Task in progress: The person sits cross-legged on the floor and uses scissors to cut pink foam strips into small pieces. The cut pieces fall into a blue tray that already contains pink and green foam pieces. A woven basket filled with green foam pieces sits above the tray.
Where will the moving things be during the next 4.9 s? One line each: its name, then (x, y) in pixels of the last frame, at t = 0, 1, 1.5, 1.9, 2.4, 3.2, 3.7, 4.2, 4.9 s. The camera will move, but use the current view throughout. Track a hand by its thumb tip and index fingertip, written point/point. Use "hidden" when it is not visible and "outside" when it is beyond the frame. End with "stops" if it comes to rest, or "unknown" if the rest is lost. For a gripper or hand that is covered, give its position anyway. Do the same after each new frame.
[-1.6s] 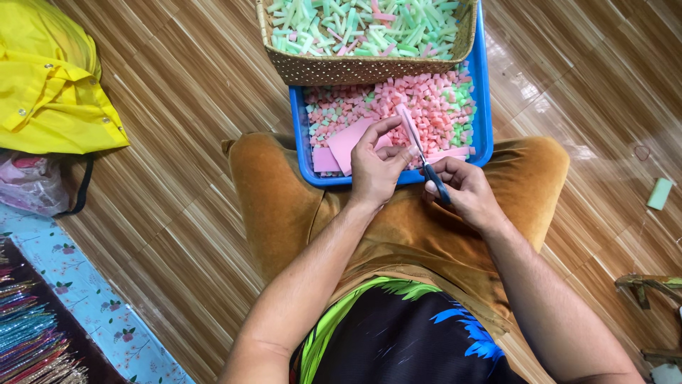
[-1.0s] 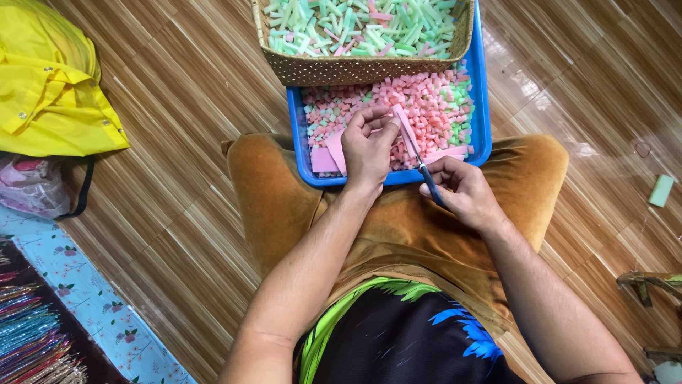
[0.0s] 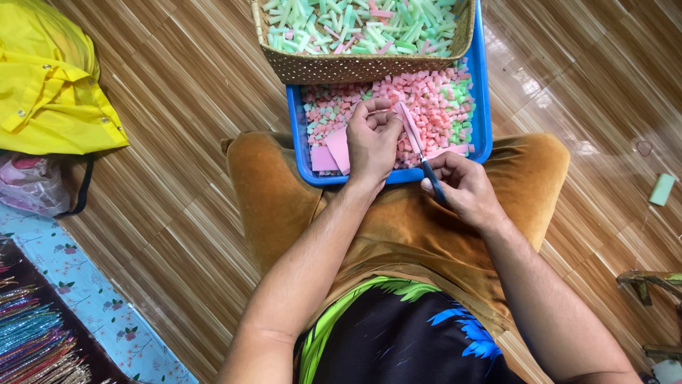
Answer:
blue-handled scissors: (425, 165) (426, 158) (424, 157) (422, 167) (417, 166) (413, 168) (414, 168) (411, 170) (409, 171)
pink foam strip: (407, 124) (410, 129) (401, 124) (383, 130) (375, 135) (375, 137) stops
left hand: (398, 115)/(390, 102) (404, 123)/(400, 114) (398, 134)/(392, 122) (382, 133)/(379, 128) (370, 140)/(367, 134) (371, 141)/(367, 138) (363, 144)/(365, 134) (361, 145)/(370, 135) (371, 144)/(368, 137)
right hand: (425, 184)/(424, 170) (427, 176)/(428, 169) (425, 175)/(426, 165) (427, 189)/(426, 176) (422, 187)/(424, 177) (417, 189)/(418, 179) stops

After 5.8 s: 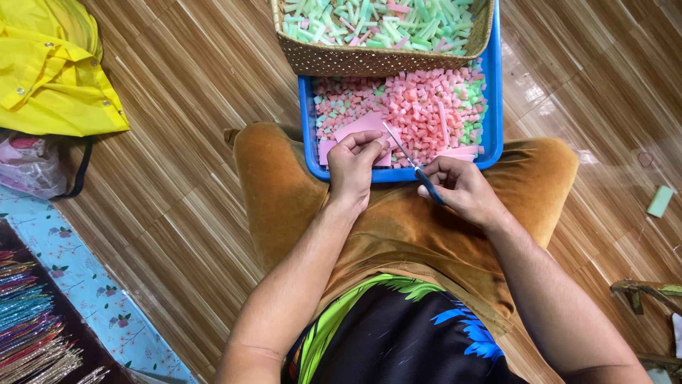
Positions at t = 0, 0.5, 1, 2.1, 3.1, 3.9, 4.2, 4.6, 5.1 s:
blue-handled scissors: (418, 171) (417, 171) (417, 170) (419, 172) (474, 170) (470, 168) (463, 167) (442, 168) (428, 166)
pink foam strip: (443, 125) (443, 125) (443, 125) (443, 125) (444, 123) (429, 105) (422, 101) (396, 118) (389, 134)
left hand: (381, 141)/(380, 135) (378, 139)/(378, 134) (382, 139)/(378, 135) (383, 134)/(374, 127) (449, 127)/(442, 113) (432, 111)/(425, 99) (421, 115)/(412, 104) (392, 122)/(391, 117) (390, 137)/(389, 129)
right hand: (421, 191)/(422, 180) (421, 192)/(420, 182) (421, 190)/(422, 180) (423, 191)/(422, 182) (474, 188)/(469, 178) (469, 186)/(465, 175) (464, 186)/(460, 177) (442, 189)/(442, 178) (431, 188)/(433, 178)

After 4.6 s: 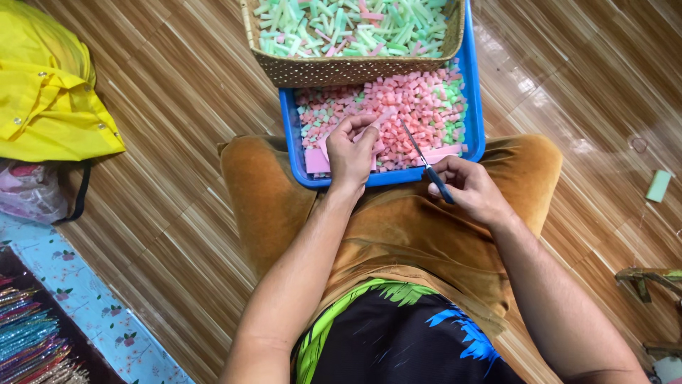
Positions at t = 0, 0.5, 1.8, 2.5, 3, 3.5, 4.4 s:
blue-handled scissors: (428, 167) (415, 167) (414, 169) (410, 168) stops
pink foam strip: (378, 122) (372, 137) stops
left hand: (375, 125)/(375, 121) (375, 140)/(374, 132) (367, 139)/(363, 134) (366, 144)/(370, 136) (366, 142)/(371, 135) (360, 141)/(365, 132) (367, 142)/(360, 132)
right hand: (430, 189)/(430, 178) (419, 188)/(420, 178) (417, 190)/(417, 181) (415, 187)/(415, 181) (413, 189)/(413, 182) stops

